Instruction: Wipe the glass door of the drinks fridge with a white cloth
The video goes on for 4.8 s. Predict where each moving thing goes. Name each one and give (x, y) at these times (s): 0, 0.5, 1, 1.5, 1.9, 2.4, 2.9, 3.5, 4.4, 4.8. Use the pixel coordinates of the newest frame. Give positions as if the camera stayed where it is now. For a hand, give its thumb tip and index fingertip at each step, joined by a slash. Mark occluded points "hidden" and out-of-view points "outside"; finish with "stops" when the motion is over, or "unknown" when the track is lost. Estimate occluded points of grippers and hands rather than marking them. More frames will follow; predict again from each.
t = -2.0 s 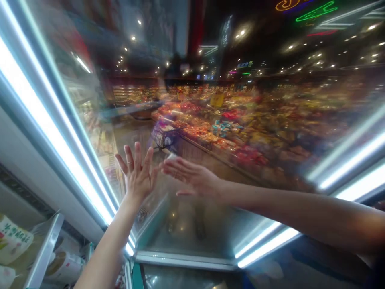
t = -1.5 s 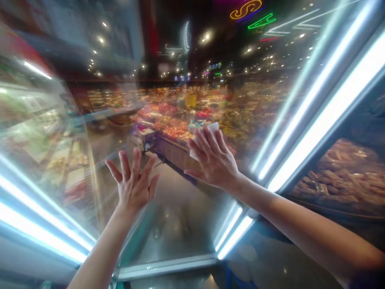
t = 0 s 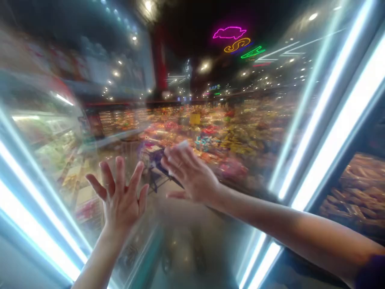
white cloth: (179, 157) (152, 128) (111, 161) (183, 168) (256, 190) (247, 173) (250, 185) (181, 209) (146, 172) (132, 169)
left hand: (145, 184)/(141, 163) (120, 184)/(107, 164) (106, 188)/(87, 169) (134, 196)/(125, 178) (176, 220)/(180, 201) (191, 210)/(202, 191) (170, 231)/(177, 218) (155, 219)/(159, 208) (124, 218)/(115, 209) (118, 217)/(107, 208)
right hand: (168, 186)/(167, 145) (138, 181)/(131, 139) (116, 194)/(95, 161) (173, 199)/(168, 171) (224, 204)/(245, 182) (221, 185)/(250, 157) (227, 204)/(232, 192) (183, 230)/(167, 208) (145, 225)/(130, 193) (131, 218)/(117, 182)

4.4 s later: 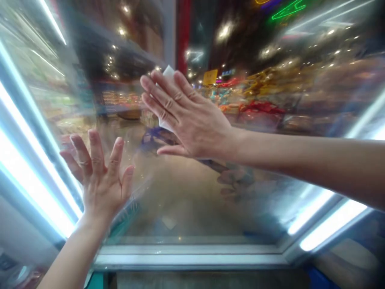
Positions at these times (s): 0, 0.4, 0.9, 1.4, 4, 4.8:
white cloth: (168, 96) (147, 86) (164, 146) (271, 129) (146, 58) (115, 78)
left hand: (131, 169)/(121, 143) (123, 167)/(110, 142) (135, 164)/(128, 136) (193, 159)/(214, 126) unknown
right hand: (160, 174)/(142, 126) (142, 162)/(125, 107) (168, 172)/(144, 126) (236, 178)/(254, 127) (146, 137)/(121, 82) (122, 155)/(94, 110)

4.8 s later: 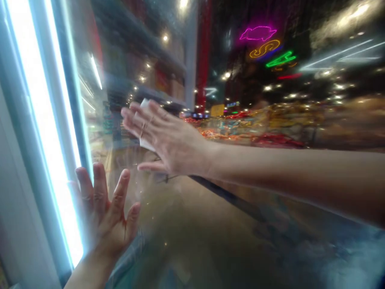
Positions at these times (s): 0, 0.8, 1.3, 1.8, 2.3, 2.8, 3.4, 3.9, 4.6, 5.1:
white cloth: (146, 124) (295, 169) (384, 259) (349, 277) (266, 214) (216, 210) (170, 217) (142, 146) (215, 160) (291, 236)
left hand: (134, 199)/(126, 173) (179, 215)/(185, 189) (244, 245)/(282, 225) unknown
right hand: (143, 193)/(124, 149) (248, 234)/(267, 186) (319, 268)/outside (291, 275)/(353, 248) (230, 256)/(256, 217) (213, 258)/(195, 214) (180, 257)/(149, 209) (145, 212)/(118, 177) (220, 243)/(196, 198) (282, 270)/(283, 228)

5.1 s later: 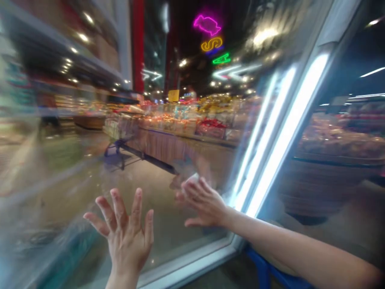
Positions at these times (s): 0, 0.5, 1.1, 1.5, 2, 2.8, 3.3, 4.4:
white cloth: (191, 186) (212, 191) (237, 184) (231, 196) (221, 194) (188, 198) (140, 202) (60, 155)
right hand: (186, 208)/(184, 182) (199, 207)/(210, 188) (207, 204)/(236, 178) (206, 209)/(228, 190) (196, 208)/(216, 191) (173, 216)/(186, 194) (146, 217)/(127, 201) (85, 173)/(36, 154)

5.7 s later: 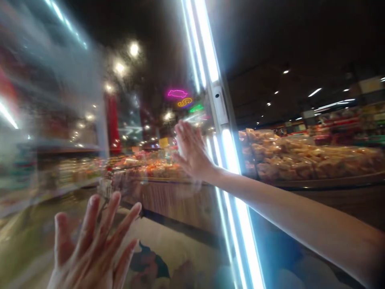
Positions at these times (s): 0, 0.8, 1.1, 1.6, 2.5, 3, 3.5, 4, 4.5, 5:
white cloth: (183, 139) (152, 134) (126, 107) (49, 176) (45, 126) (158, 122) (191, 184) (199, 202) (160, 243) (109, 218)
left hand: (130, 240)/(135, 212) (117, 181)/(123, 152) (76, 177)/(74, 144) (6, 198)/outside outside (84, 180)/(83, 143) (168, 194)/(180, 162) (153, 273)/(165, 234) (114, 280)/(123, 241) outside/(39, 262)
right hand: (167, 168)/(173, 136) (146, 160)/(144, 121) (110, 152)/(110, 111) (58, 196)/(31, 150) (31, 171)/(20, 123) (139, 158)/(140, 117) (190, 202)/(187, 164) (172, 252)/(185, 206) (157, 283)/(150, 239) outside/(79, 251)

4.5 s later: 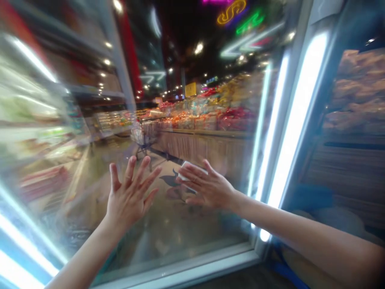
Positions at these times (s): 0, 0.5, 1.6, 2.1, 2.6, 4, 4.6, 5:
white cloth: (188, 173) (146, 152) (94, 183) (150, 133) hidden hidden hidden hidden
left hand: (156, 188)/(160, 167) (115, 190)/(108, 171) (78, 213)/(60, 200) unknown
right hand: (185, 194)/(180, 169) (146, 198)/(130, 169) (110, 216)/(87, 193) (156, 168)/(135, 134) unknown

